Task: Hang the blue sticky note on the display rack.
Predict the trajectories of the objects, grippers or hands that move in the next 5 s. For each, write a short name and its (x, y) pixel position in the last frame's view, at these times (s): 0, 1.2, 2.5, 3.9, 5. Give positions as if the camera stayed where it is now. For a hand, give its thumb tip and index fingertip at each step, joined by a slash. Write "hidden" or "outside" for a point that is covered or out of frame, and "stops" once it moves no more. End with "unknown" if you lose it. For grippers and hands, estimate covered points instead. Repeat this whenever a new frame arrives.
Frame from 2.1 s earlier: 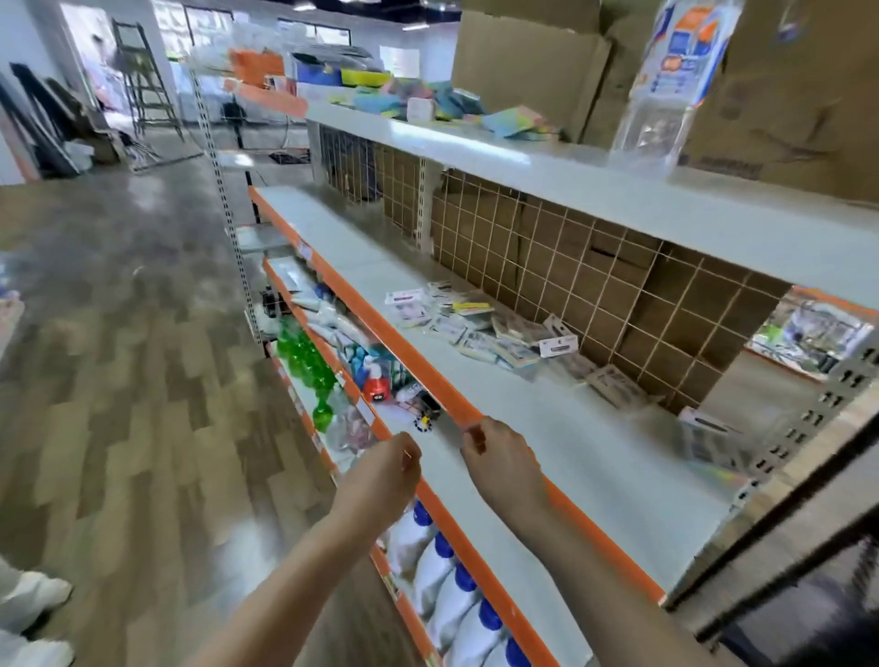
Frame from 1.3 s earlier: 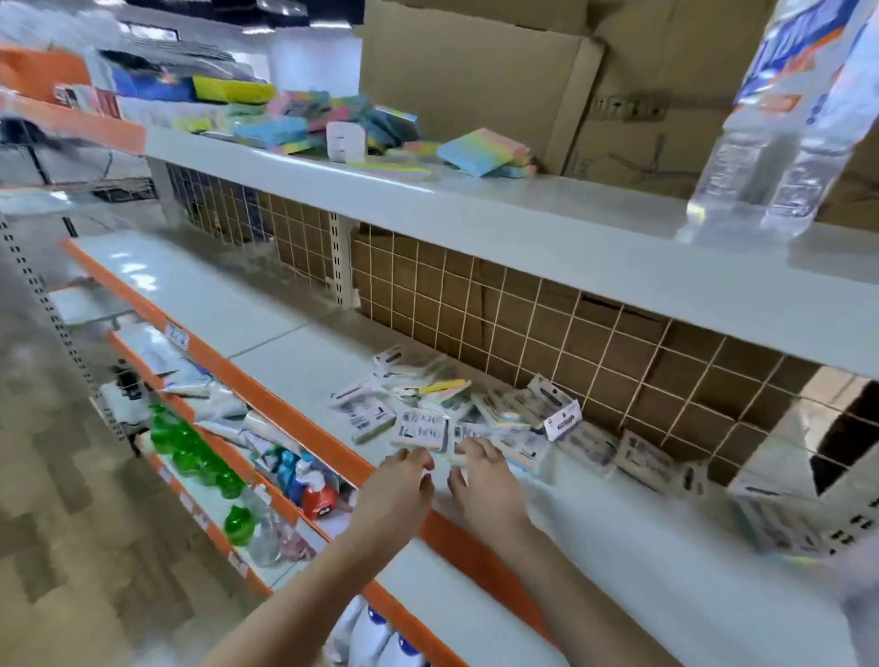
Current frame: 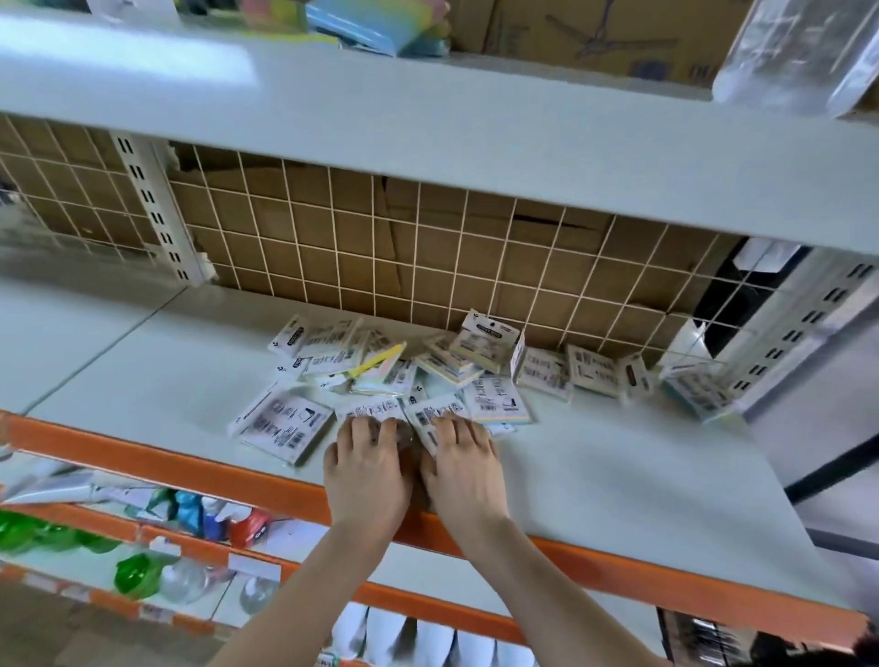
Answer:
blue sticky note packs: (439, 419) (548, 393) outside outside outside
left hand: (393, 475)/(385, 446) (429, 395)/(434, 414) outside outside unknown
right hand: (420, 479)/(436, 440) (567, 406)/(568, 388) outside outside unknown

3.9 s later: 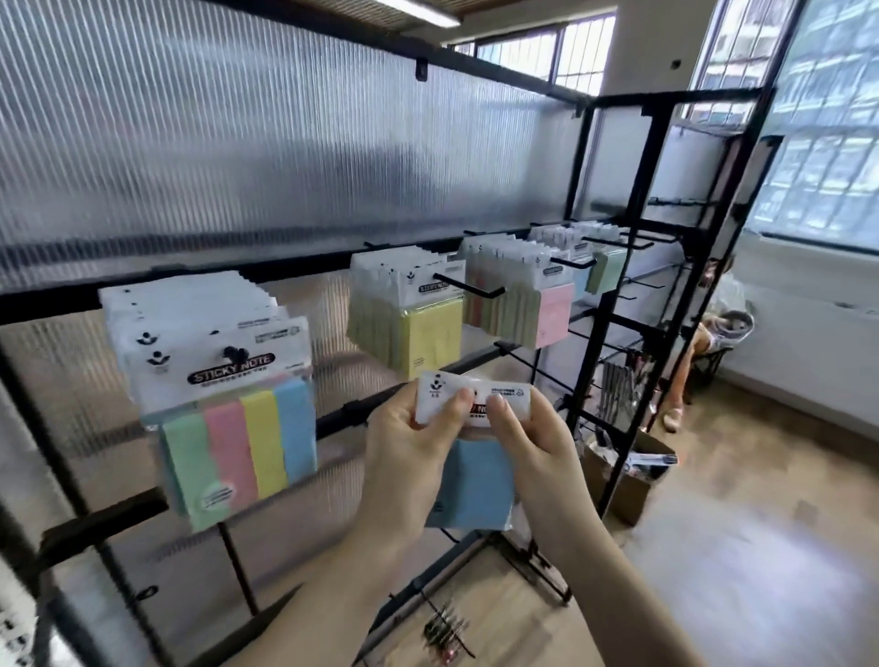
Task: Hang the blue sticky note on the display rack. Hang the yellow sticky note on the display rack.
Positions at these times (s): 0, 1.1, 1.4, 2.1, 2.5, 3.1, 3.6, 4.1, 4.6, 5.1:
blue sticky note packs: (471, 461) (668, 337) (670, 306) (654, 270) (630, 269) (587, 271) (579, 273) (575, 277) (575, 277) hidden
left hand: (471, 387)/(475, 397) (653, 298)/(664, 301) (670, 258)/(643, 278) (649, 232)/(643, 246) (615, 242)/(613, 241) (570, 257)/(558, 251) (566, 271)/(554, 277) (557, 384)/(551, 383) (494, 512)/(476, 507) outside
right hand: (488, 394)/(478, 406) (657, 301)/(658, 305) (670, 264)/(662, 273) (652, 237)/(652, 250) (626, 238)/(623, 237) (581, 259)/(592, 232) (580, 274)/(574, 263) (574, 348)/(567, 357) (533, 457)/(521, 470) outside

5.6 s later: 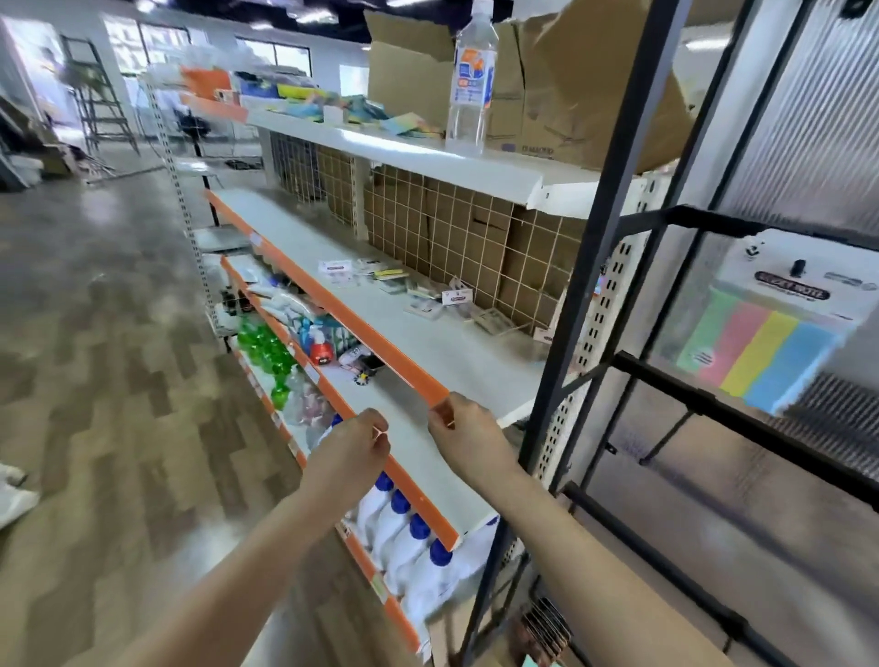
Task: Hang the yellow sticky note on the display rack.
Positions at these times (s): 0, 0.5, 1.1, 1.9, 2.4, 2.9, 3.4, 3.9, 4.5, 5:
yellow sticky note packs: (338, 274) (338, 274) (338, 274) (336, 267) (344, 272) (363, 267) (397, 253) (415, 287) (413, 346) (439, 459)
left hand: (375, 430)/(384, 423) (344, 342)/(343, 343) (342, 304)/(347, 307) (357, 281)/(348, 268) (349, 294)/(341, 284) (342, 256)/(337, 267) (353, 250)/(355, 262) (404, 283)/(407, 281) (429, 327)/(428, 349) (468, 441)/(475, 446)
right hand: (434, 408)/(435, 416) (388, 324)/(389, 327) (366, 297)/(367, 299) (369, 264)/(378, 253) (373, 288)/(375, 278) (377, 299)/(380, 284) (417, 265)/(408, 267) (440, 306)/(434, 303) (426, 359)/(441, 355) (496, 468)/(488, 466)

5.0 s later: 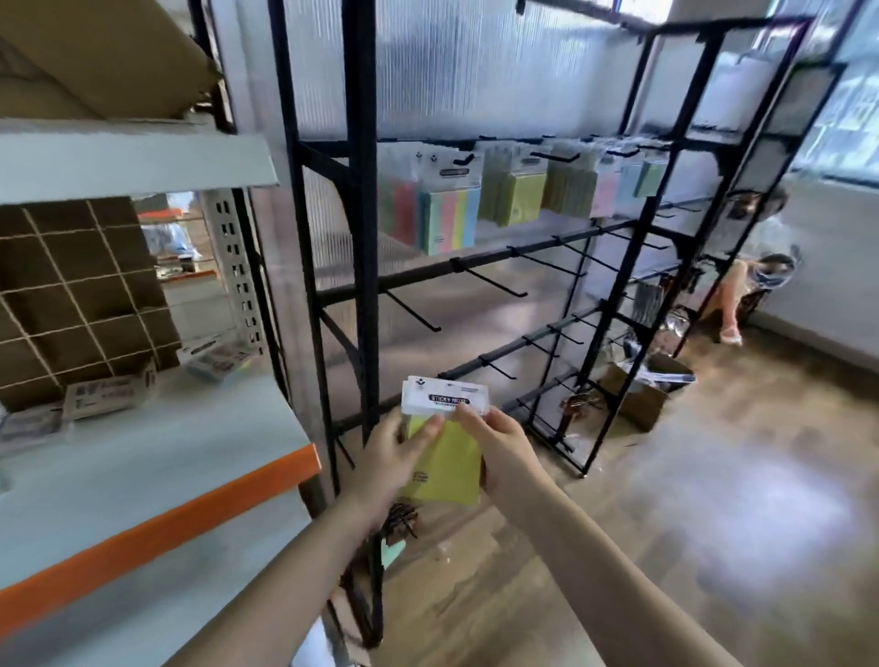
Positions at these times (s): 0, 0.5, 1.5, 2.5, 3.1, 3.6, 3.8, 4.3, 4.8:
yellow sticky note packs: (444, 447) (548, 350) (597, 219) (594, 180) (562, 184) (537, 189) (536, 190) stops
left hand: (444, 408)/(441, 410) (547, 308)/(546, 316) (585, 195)/(592, 196) (577, 149)/(575, 149) (546, 165)/(525, 158) (517, 170)/(503, 165) (518, 174)/(499, 168) (500, 255)/(503, 252) (446, 330)/(442, 323)
right hand: (454, 404)/(445, 413) (552, 324)/(547, 322) (588, 200)/(588, 205) (574, 154)/(577, 164) (549, 175)/(563, 153) (531, 173)/(532, 162) (534, 174)/(526, 175) (522, 250)/(511, 247) (480, 285)/(469, 292)

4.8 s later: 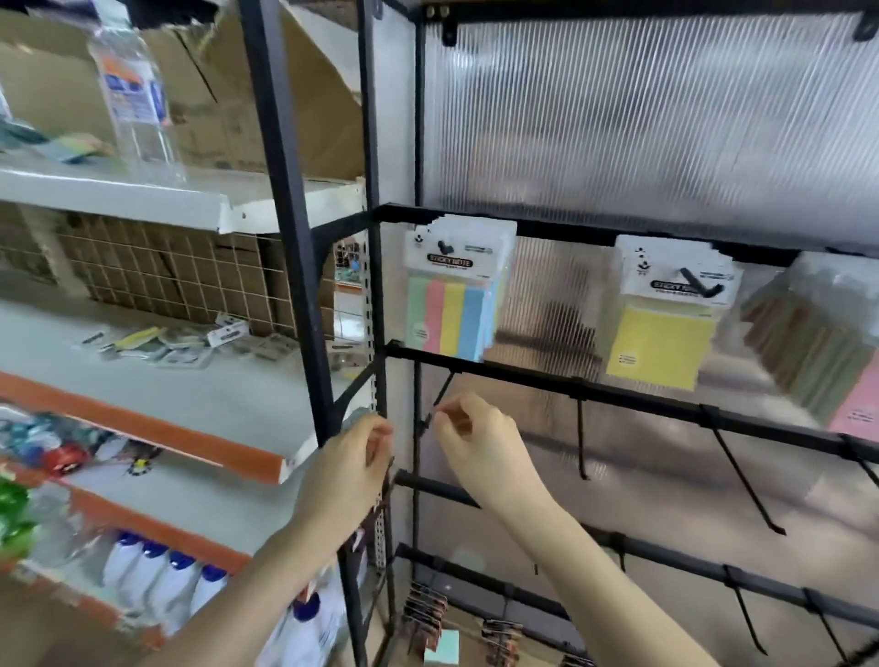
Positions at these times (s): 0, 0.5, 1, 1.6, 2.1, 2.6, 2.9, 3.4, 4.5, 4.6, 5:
yellow sticky note packs: (137, 338) (137, 338) (137, 338) (137, 338) (137, 338) (134, 333) (138, 337) (139, 323) (154, 355) (159, 363) (177, 412)
left hand: (390, 439)/(395, 430) (157, 429)/(165, 422) (36, 457)/(53, 450) (59, 388)/(70, 389) (74, 357)/(84, 347) (108, 342)/(116, 343) (115, 353)/(105, 346) (73, 321)/(87, 324) (94, 359)/(134, 346) (103, 368)/(136, 356) (136, 398)/(163, 388)
right hand: (441, 411)/(433, 413) (192, 420)/(189, 427) (99, 420)/(111, 433) (118, 383)/(119, 390) (115, 350)/(117, 351) (120, 360)/(140, 336) (120, 373)/(139, 352) (128, 336)/(150, 330) (176, 342)/(177, 339) (177, 346)/(182, 343) (189, 380)/(186, 386)

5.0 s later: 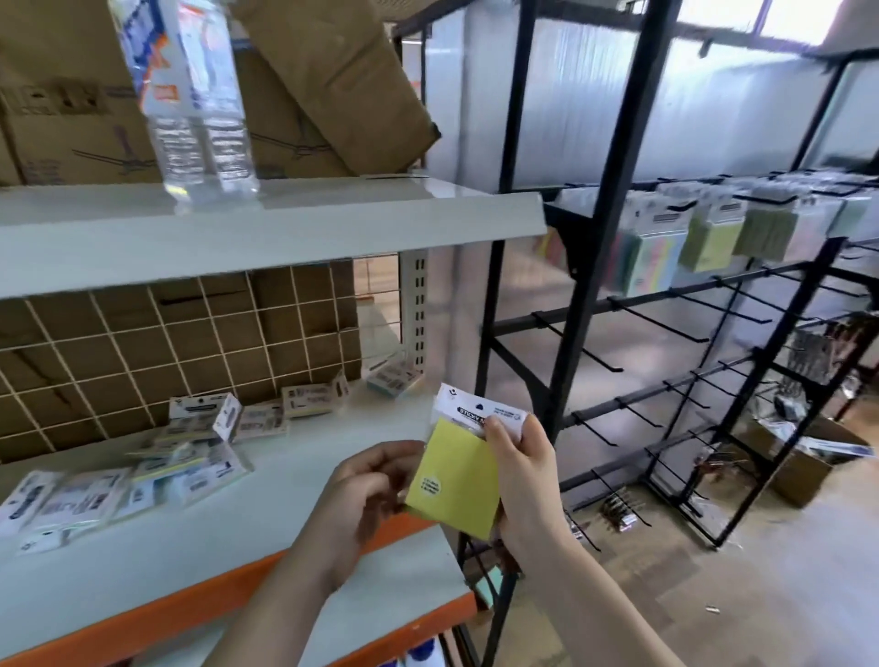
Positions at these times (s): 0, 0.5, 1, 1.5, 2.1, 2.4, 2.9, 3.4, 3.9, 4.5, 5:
yellow sticky note packs: (461, 468) (632, 483) (726, 412) (770, 294) (785, 237) (792, 235) (780, 227) (731, 232) stops
left hand: (394, 490)/(428, 454) (653, 419)/(635, 426) (733, 348)/(733, 356) (776, 243)/(779, 251) (796, 181)/(788, 196) (784, 193)/(789, 195) (777, 195)/(763, 199) (714, 211)/(682, 204) (725, 215)/(681, 223) (659, 322)/(649, 317) (595, 390)/(587, 382)
right hand: (488, 417)/(484, 426) (645, 429)/(646, 422) (739, 360)/(734, 357) (783, 249)/(779, 255) (797, 196)/(796, 199) (791, 198)/(786, 205) (766, 202)/(773, 195) (727, 212)/(736, 195) (730, 219)/(712, 218) (697, 304)/(685, 299) (654, 366)/(623, 369)

